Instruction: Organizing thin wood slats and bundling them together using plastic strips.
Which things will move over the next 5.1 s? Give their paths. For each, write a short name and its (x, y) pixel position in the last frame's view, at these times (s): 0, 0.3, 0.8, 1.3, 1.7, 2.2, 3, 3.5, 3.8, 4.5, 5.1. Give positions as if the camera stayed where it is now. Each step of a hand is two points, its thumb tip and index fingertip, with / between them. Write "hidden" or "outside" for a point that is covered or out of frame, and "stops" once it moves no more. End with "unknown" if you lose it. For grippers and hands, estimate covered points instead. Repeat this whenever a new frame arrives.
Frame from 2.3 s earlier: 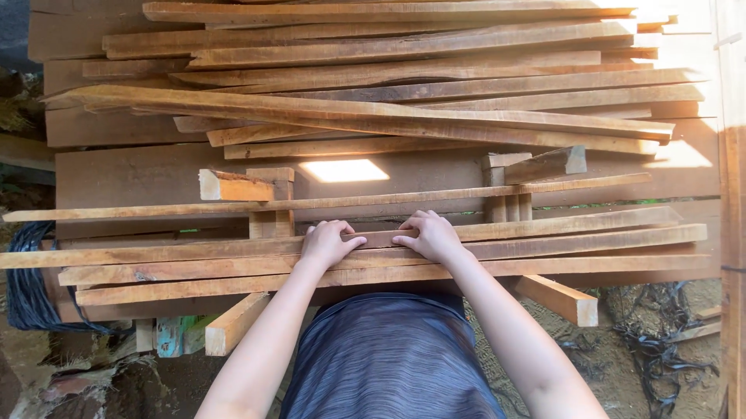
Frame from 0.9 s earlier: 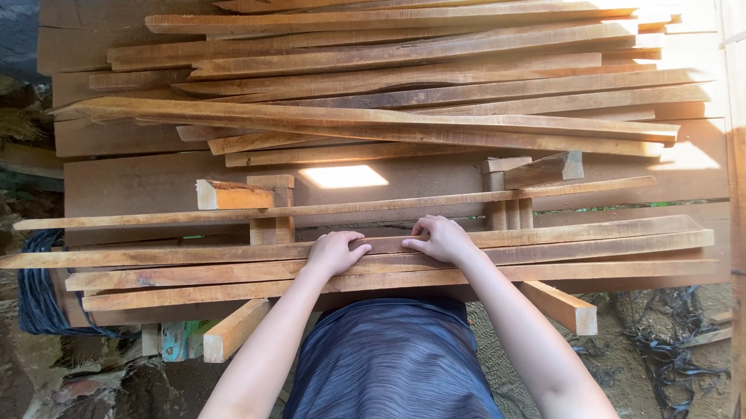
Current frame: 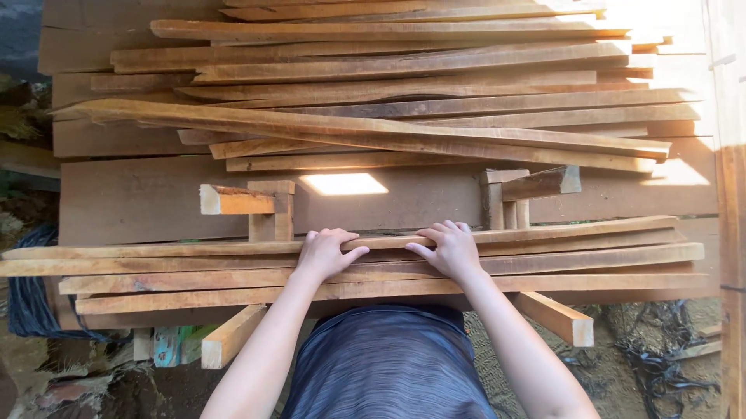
bundle of thin wood slats: (379, 270) (379, 270) (375, 272) (376, 267) (376, 267) (377, 270) (376, 270) (370, 233) (373, 223) (400, 224) (437, 217)
thin wood slat: (367, 242) (372, 244) (369, 254) (370, 251) (370, 251) (370, 254) (370, 254) (364, 218) (364, 208) (404, 208) (448, 200)
left hand: (364, 249)/(358, 238) (355, 253)/(349, 240) (358, 266)/(348, 251) (359, 278)/(346, 244) (360, 280)/(347, 246) (360, 287)/(344, 243) (308, 266)/(321, 278) (292, 225)/(304, 239) (309, 225)/(317, 244) (526, 242)/(528, 220) (568, 237)/(575, 177)
right hand: (410, 246)/(417, 236) (422, 249)/(428, 234) (400, 263)/(407, 239) (363, 264)/(367, 247) (365, 264)/(370, 247) (366, 269)/(372, 248) (468, 261)/(450, 261) (455, 219)/(438, 230) (458, 209)/(442, 230) (596, 217)/(608, 197) (694, 182)/(644, 186)

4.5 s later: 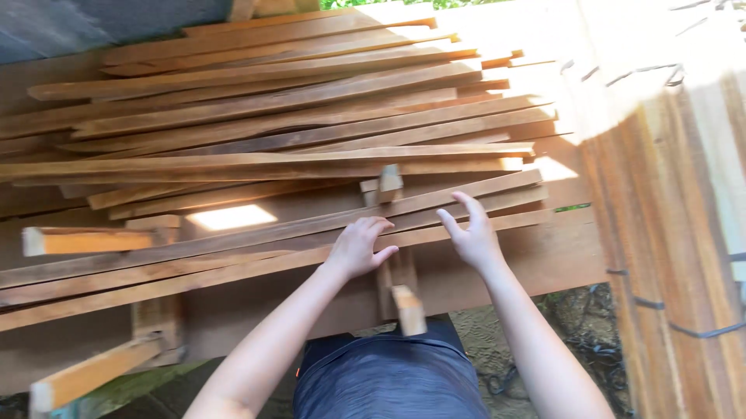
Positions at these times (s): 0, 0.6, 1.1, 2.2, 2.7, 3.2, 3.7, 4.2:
bundle of thin wood slats: (266, 251) (296, 239) (288, 238) (311, 228) (313, 225) (300, 230) (299, 234) (309, 228)
thin wood slat: (259, 236) (290, 225) (283, 225) (306, 215) (308, 212) (295, 217) (294, 221) (304, 217)
left hand: (393, 249)/(393, 227) (449, 237)/(443, 179) (446, 241)/(442, 181) (480, 232)/(480, 176) (499, 224)/(485, 173) (488, 189)/(474, 181) (490, 186)/(476, 178) (498, 186)/(482, 175)
right hand: (439, 215)/(452, 195) (542, 168)/(514, 178) (521, 178)/(492, 189) (528, 154)/(488, 168) (518, 151)/(481, 167) (499, 183)/(481, 190) (499, 189)/(484, 192) (510, 173)/(490, 181)

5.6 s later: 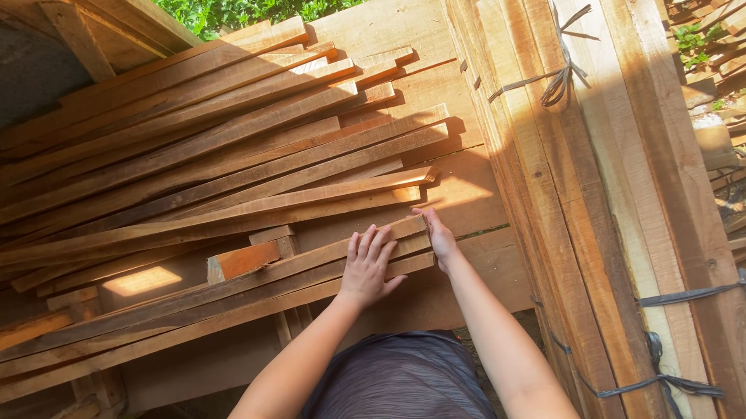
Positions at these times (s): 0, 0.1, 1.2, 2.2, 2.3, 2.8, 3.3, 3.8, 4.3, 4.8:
bundle of thin wood slats: (184, 312) (184, 313) (184, 307) (173, 321) (171, 327) (133, 340) (159, 326) (157, 324) (146, 336) (146, 336)
thin wood slat: (178, 299) (179, 300) (178, 297) (172, 305) (172, 308) (148, 316) (175, 306) (176, 304) stops
reddish thin wood slat: hidden hidden (202, 356) (202, 356) (202, 356) (202, 356) (202, 356) (202, 356) (198, 362) (161, 357)
left hand: (403, 278)/(395, 243) (399, 280)/(392, 242) (394, 260)/(374, 219) (362, 262)/(351, 227) (345, 273)/(339, 242) (203, 324)/(197, 298) (160, 342)/(151, 306) (162, 340)/(151, 304) (158, 379)/(148, 362) (131, 381)/(118, 368)
right hand: (434, 208)/(413, 208) (434, 209)/(412, 210) (431, 205)/(411, 208) (396, 212)/(398, 207) (360, 240)/(358, 236) (197, 326)/(204, 306) (166, 347)/(171, 305) (169, 342)/(169, 303) (195, 376)/(178, 363) (168, 371)/(167, 359)

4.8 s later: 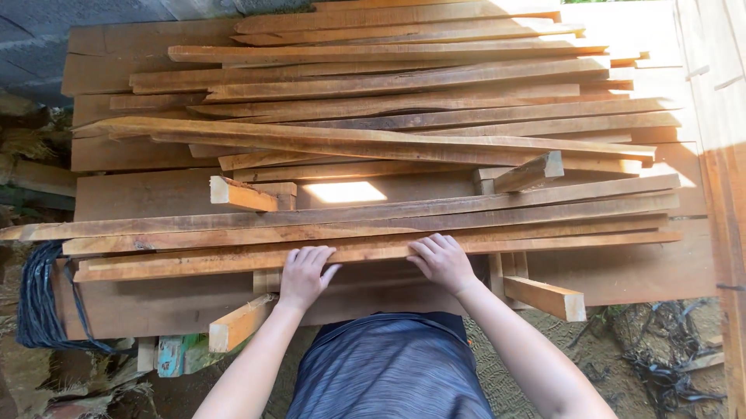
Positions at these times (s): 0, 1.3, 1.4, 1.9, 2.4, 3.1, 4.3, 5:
bundle of thin wood slats: (373, 223) (380, 217) (381, 217) (375, 220) (370, 219) (350, 220) (289, 231) (292, 231)
thin wood slat: (364, 213) (364, 213) (364, 213) (365, 211) (362, 210) (347, 212) (304, 220) (308, 220)
left hand: (339, 267)/(334, 250) (336, 254)/(332, 236) (335, 254)/(330, 236) (329, 247)/(335, 200) (334, 250)/(338, 199) (346, 255)/(328, 216) (188, 243)/(218, 255) (187, 254)/(225, 248)
right hand: (409, 255)/(411, 243) (393, 241)/(394, 230) (391, 241)/(393, 230) (406, 249)/(393, 198) (404, 247)/(392, 194) (395, 246)/(387, 193) (175, 229)/(225, 229) (184, 239)/(229, 235)

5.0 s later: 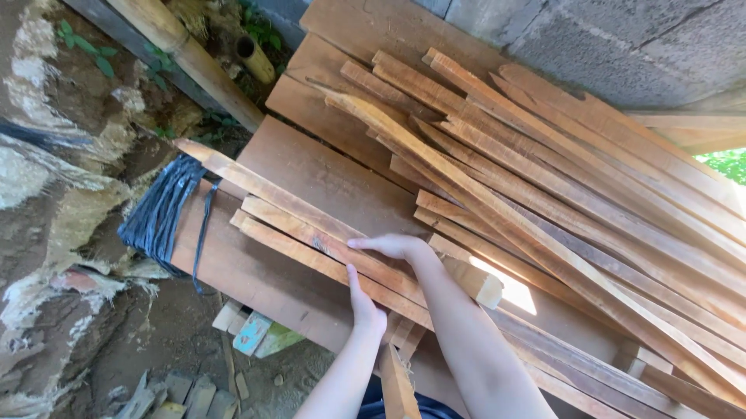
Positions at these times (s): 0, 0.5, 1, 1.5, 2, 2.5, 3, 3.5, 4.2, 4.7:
bundle of thin wood slats: (484, 332) (482, 328) (485, 323) (481, 310) (472, 314) (498, 334) (498, 327) (481, 302) stops
thin wood slat: (490, 320) (487, 314) (490, 309) (485, 294) (472, 298) (500, 318) (500, 311) (485, 283) stops
black plastic strip: (203, 233) (203, 233) (203, 233) (203, 233) (203, 233) (203, 233) (203, 233) (203, 233) (207, 206) (249, 234)
left hand: (345, 262)/(363, 265) (335, 250)/(345, 251) (328, 241)/(336, 246) (358, 240)/(345, 255) (374, 262)/(315, 252) (404, 311)/(414, 282) (406, 310)/(411, 278) (266, 268)/(261, 250) (182, 218)/(180, 217) (202, 234)/(207, 236)
right hand: (349, 244)/(368, 250) (341, 236)/(354, 241) (334, 237)/(344, 234) (352, 227)/(360, 231) (367, 259)/(378, 227) (441, 338)/(461, 302) (435, 329)/(460, 299) (291, 271)/(303, 242) (201, 210)/(215, 207) (248, 196)/(244, 204)

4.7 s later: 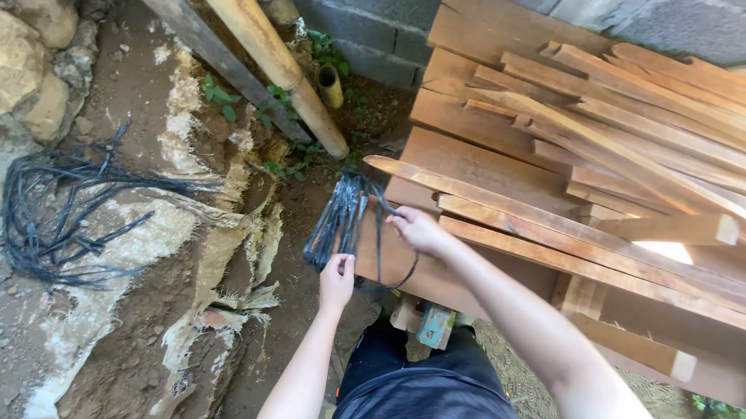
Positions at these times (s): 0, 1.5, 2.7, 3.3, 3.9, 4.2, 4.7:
bundle of thin wood slats: (647, 274) (631, 294) (639, 292) stops
thin wood slat: (641, 255) (625, 280) (641, 278) stops
black plastic strip: (402, 250) (545, 297) (579, 299) (567, 245) (583, 239) (573, 240) (575, 239)
left hand: (352, 260)/(352, 261) (483, 267)/(491, 264) (548, 317)/(553, 337) (563, 249)/(569, 267) (623, 251)/(629, 235) (597, 223)/(591, 217) (601, 210)/(595, 223)
right hand: (397, 216)/(392, 224) (515, 226)/(516, 238) (611, 277)/(610, 281) (635, 235)/(603, 208) (566, 236)/(557, 242) (556, 241)/(554, 249) (560, 233)/(552, 233)

